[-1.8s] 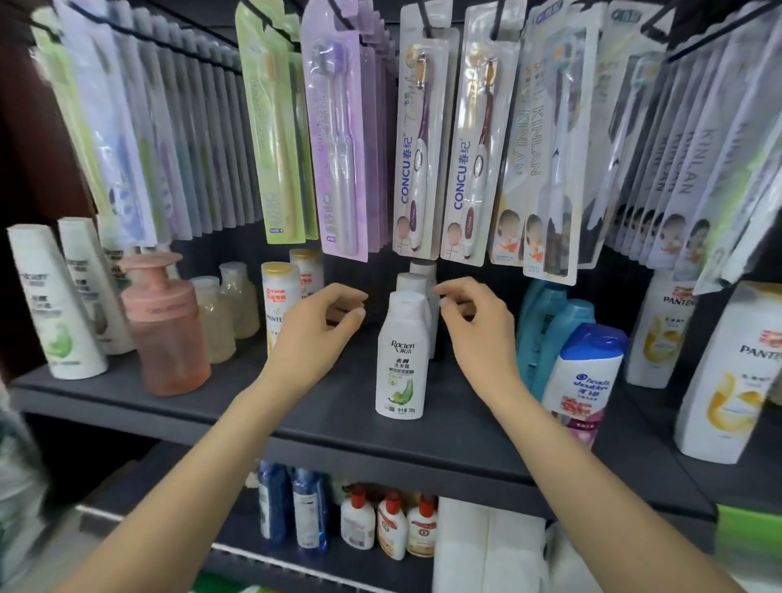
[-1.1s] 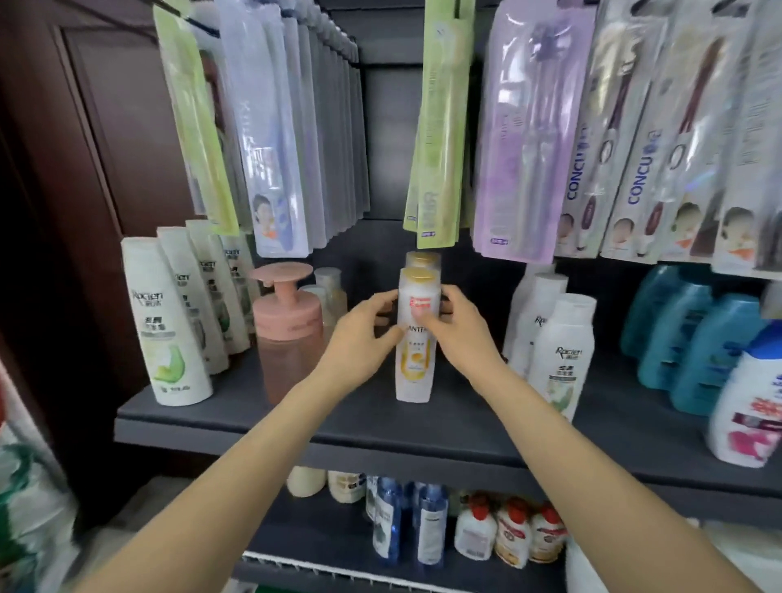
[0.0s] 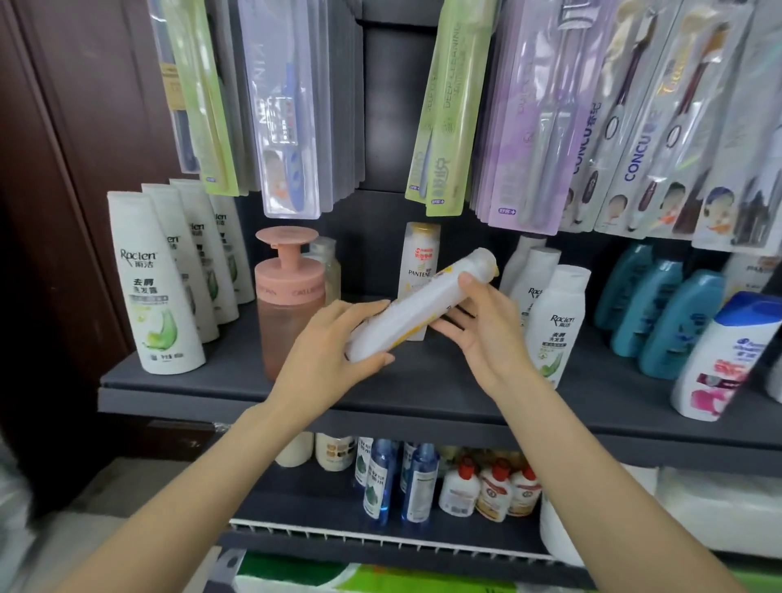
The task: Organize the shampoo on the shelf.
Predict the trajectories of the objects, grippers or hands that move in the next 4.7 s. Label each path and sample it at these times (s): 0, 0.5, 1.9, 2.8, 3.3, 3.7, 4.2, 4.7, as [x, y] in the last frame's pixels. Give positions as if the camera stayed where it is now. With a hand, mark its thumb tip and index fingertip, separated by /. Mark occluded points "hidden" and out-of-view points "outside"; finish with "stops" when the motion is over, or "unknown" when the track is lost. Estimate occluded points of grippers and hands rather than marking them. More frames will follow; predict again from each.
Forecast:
small white Pantene shampoo bottle with gold cap: [422, 306] [418, 307] [432, 313] [419, 300] [425, 291] [429, 281] [446, 284] [495, 288]
small white Pantene shampoo bottle with gold cap: [419, 269] [419, 269] [419, 269] [419, 269] [419, 269] [423, 235] [464, 301] [488, 321]
left hand: [391, 355]/[385, 296] [376, 367]/[375, 310] [419, 346]/[421, 313] [419, 290]/[409, 268] [421, 271]/[409, 230] [425, 263]/[430, 239] [424, 264]/[426, 230] [478, 302]/[474, 257]
right hand: [457, 278]/[445, 273] [470, 282]/[447, 275] [433, 285]/[445, 265] [415, 287]/[427, 272] [459, 253]/[455, 244] [416, 246]/[425, 228] [461, 256]/[464, 237] [510, 263]/[505, 252]

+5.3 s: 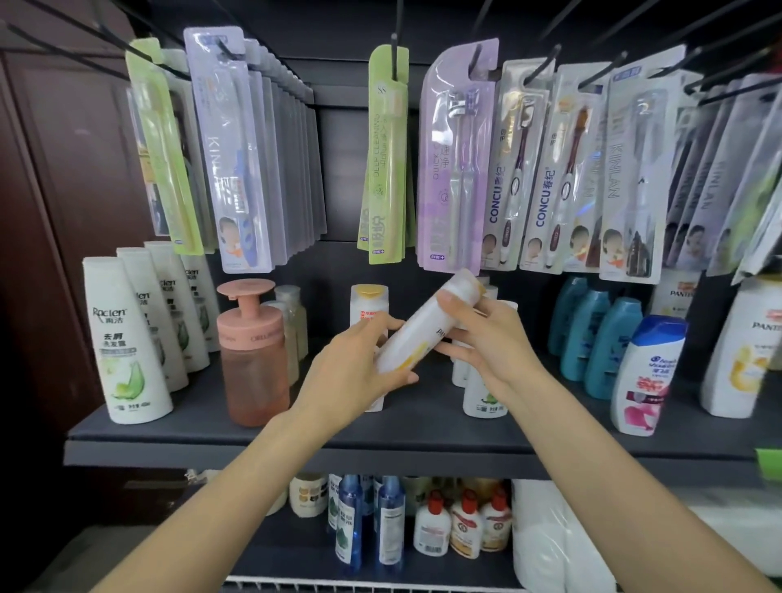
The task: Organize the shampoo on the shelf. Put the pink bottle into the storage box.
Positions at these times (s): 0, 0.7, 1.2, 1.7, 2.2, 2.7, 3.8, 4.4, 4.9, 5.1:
small white Pantene shampoo bottle with gold cap: [369, 320] [369, 320] [369, 320] [369, 320] [362, 339] [362, 329] [369, 336] [371, 344] [366, 338] [366, 338]
small white Pantene shampoo bottle with gold cap: [426, 325] [417, 331] [413, 332] [430, 334] [424, 344] [400, 323] [378, 281] [375, 280] [374, 292] [374, 292]
left hand: [418, 373]/[408, 324] [376, 387]/[381, 331] [377, 387]/[384, 331] [404, 379]/[412, 349] [365, 310]/[370, 276] [369, 314]/[369, 283] [369, 315]/[371, 285] [366, 316]/[367, 280] [321, 335]/[317, 319] [257, 352]/[248, 338]
right hand: [439, 295]/[436, 294] [453, 314]/[441, 300] [452, 311]/[440, 297] [445, 305]/[438, 294] [413, 318]/[420, 306] [386, 303]/[396, 294] [381, 307]/[382, 290] [388, 314]/[396, 290] [384, 342]/[372, 327] [323, 362]/[315, 339]

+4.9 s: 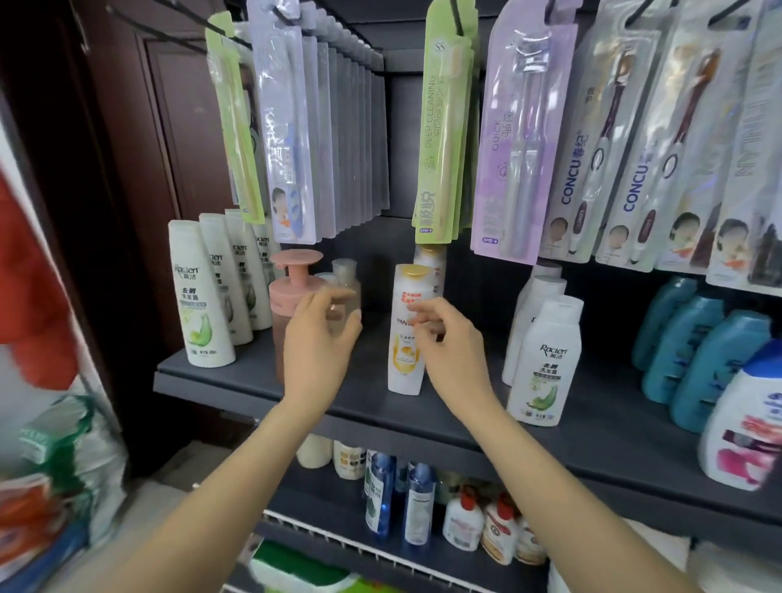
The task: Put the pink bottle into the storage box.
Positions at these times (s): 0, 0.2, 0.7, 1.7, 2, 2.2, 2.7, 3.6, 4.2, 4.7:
pink pump bottle: [291, 311] [291, 311] [293, 323] [351, 367] [520, 468] outside hidden hidden hidden hidden
left hand: [354, 311]/[353, 294] [292, 320]/[287, 306] [281, 305]/[273, 271] [314, 385]/[339, 332] [485, 531]/[500, 401] outside/[744, 514] unknown
right hand: [418, 327]/[406, 310] [354, 338]/[349, 315] [266, 340]/[314, 315] [320, 383]/[377, 355] [484, 485]/[524, 455] outside unknown

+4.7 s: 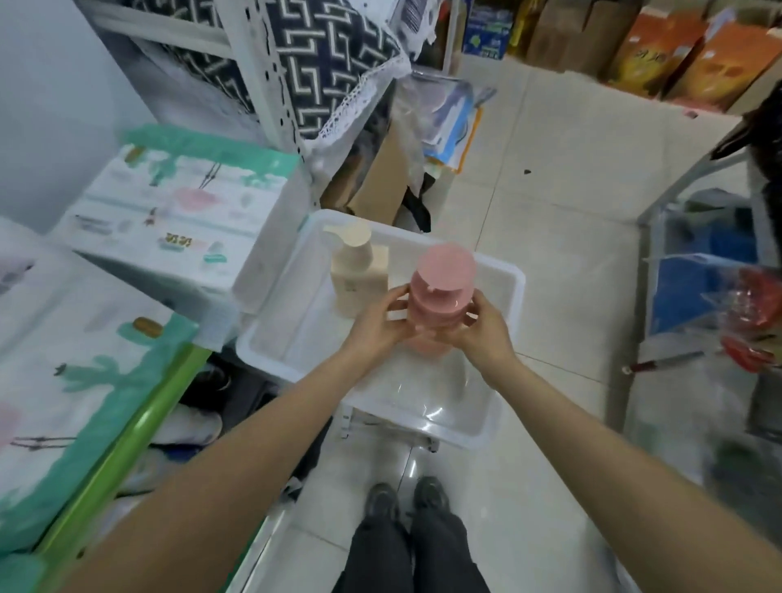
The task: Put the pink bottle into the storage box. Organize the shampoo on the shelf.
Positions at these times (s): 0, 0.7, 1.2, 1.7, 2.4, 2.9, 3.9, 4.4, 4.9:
left hand: [422, 327]/[415, 285] [409, 323]/[405, 294] [372, 354]/[367, 345] unknown
right hand: [429, 334]/[451, 290] [432, 334]/[446, 299] [426, 375]/[425, 356] outside unknown

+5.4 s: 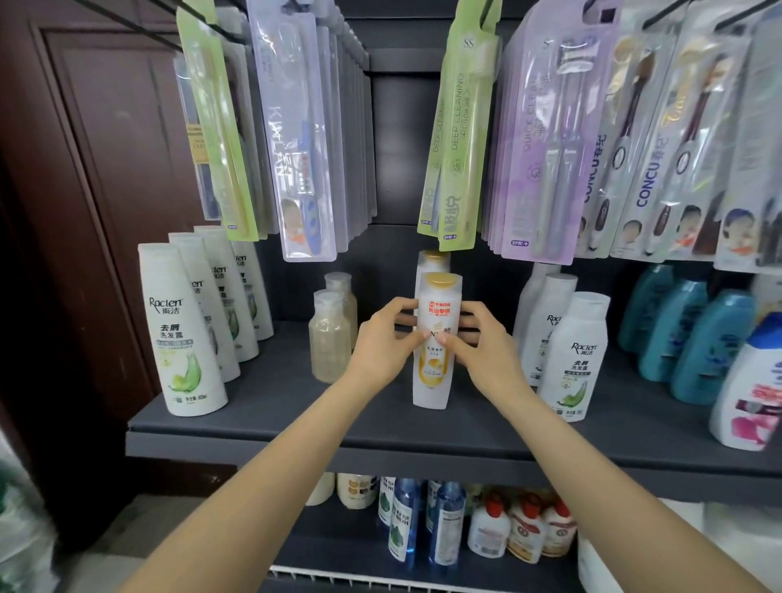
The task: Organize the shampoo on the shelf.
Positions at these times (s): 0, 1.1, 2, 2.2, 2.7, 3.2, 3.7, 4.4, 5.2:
small white Pantene shampoo bottle with gold cap: [435, 341] [421, 326] stops
small clear bottle of pale yellow liquid: [330, 337] [328, 338] [294, 338] [292, 340] [273, 348] [276, 336] [291, 326] [286, 328] [271, 337]
small clear bottle of pale yellow liquid: [343, 298] [343, 298] [343, 298] [343, 298] [343, 298] [343, 298] [343, 298] [343, 288] [365, 346]
left hand: [429, 326]/[422, 299] [343, 346]/[330, 309] [287, 375]/[280, 321] [286, 380]/[278, 315] [271, 392]/[269, 337] [291, 381]/[287, 325] [324, 335]/[318, 303] [323, 340]/[317, 309] [319, 344]/[313, 314]
right hand: [436, 333]/[447, 304] [335, 335]/[346, 304] [347, 316]/[332, 319] [350, 318]/[339, 320] [337, 318]/[326, 323] [325, 313]/[334, 303] [312, 300]/[328, 287] [327, 291]/[338, 282] [357, 307]/[366, 301]

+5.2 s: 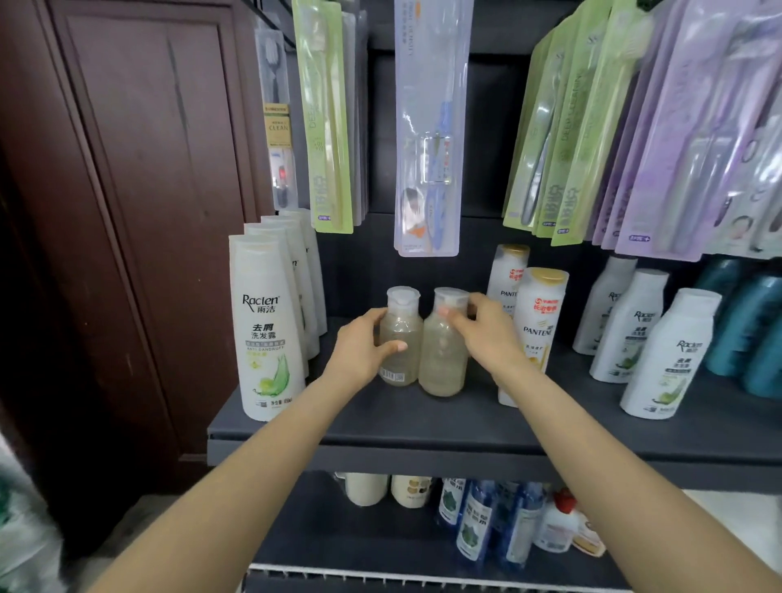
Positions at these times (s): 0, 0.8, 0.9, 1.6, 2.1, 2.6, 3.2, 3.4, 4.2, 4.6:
small clear bottle of pale yellow liquid: [400, 339] [399, 319] [399, 319] [399, 319] [399, 319] [402, 325] [410, 308] [410, 305] [420, 308] [432, 324]
small clear bottle of pale yellow liquid: [444, 344] [426, 338] [428, 338] [412, 330] [447, 323] [448, 303] [430, 299] [420, 292] [404, 277] [407, 278]
left hand: [404, 343]/[391, 310] [415, 378]/[394, 313] [411, 368]/[392, 312] [401, 372]/[380, 325] [400, 336]/[402, 330] [406, 323]/[409, 288] [422, 306]/[397, 297] [418, 307]/[395, 296] [416, 310]/[396, 296] [416, 312]/[406, 296]
right hand: [447, 304]/[450, 297] [464, 307]/[453, 310] [469, 306]/[456, 306] [458, 305]/[441, 293] [456, 304]/[460, 284] [435, 292]/[460, 266] [416, 283]/[436, 267] [403, 278]/[422, 266] [394, 279]/[404, 273] [432, 282]/[424, 279]

